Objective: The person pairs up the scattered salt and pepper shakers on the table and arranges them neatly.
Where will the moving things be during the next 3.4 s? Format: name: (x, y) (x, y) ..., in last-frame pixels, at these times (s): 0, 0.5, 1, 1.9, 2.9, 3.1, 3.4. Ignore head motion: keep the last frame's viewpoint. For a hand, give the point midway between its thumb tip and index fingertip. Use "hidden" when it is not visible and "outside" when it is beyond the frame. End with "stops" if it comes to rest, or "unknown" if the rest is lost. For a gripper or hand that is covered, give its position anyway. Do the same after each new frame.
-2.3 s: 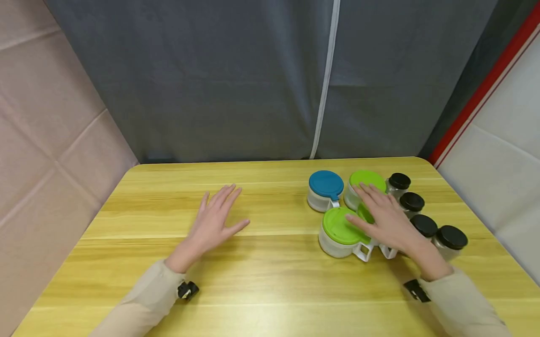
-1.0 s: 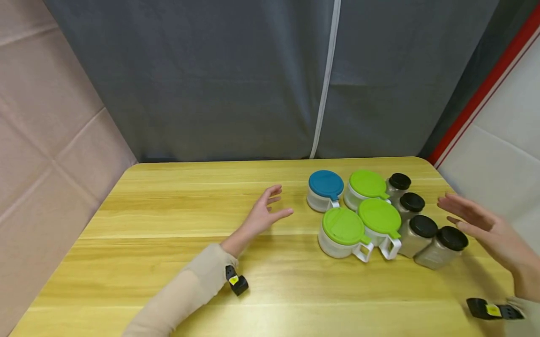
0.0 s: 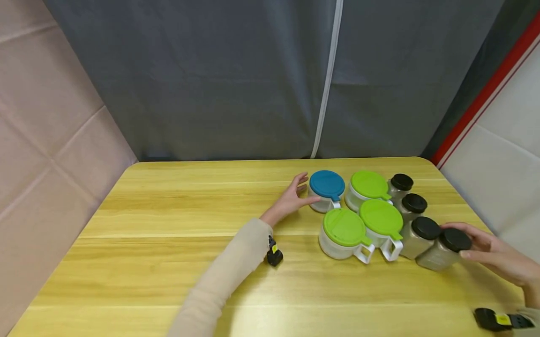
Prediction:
blue-lidded seasoning pot: (326, 191) (326, 191) (326, 191) (304, 196) (255, 195) (245, 194) hidden
black-capped glass shaker: (444, 249) (444, 249) (443, 248) (458, 233) (480, 210) (478, 204) hidden
left hand: (313, 185) (323, 182) (325, 184) (304, 187) (251, 187) (240, 186) unknown
right hand: (452, 239) (453, 239) (452, 239) (467, 222) (498, 195) (494, 186) unknown

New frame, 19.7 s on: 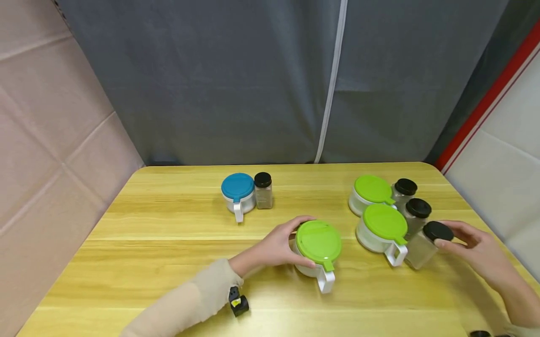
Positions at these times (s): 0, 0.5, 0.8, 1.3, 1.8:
green-lidded seasoning pot: (318, 248) (299, 243) (289, 239) (271, 235) hidden
black-capped glass shaker: (429, 244) (437, 238) (441, 233) (439, 225) hidden
left hand: (317, 242) (297, 237) (285, 233) (267, 228) unknown
right hand: (439, 234) (450, 226) (454, 222) (454, 213) unknown

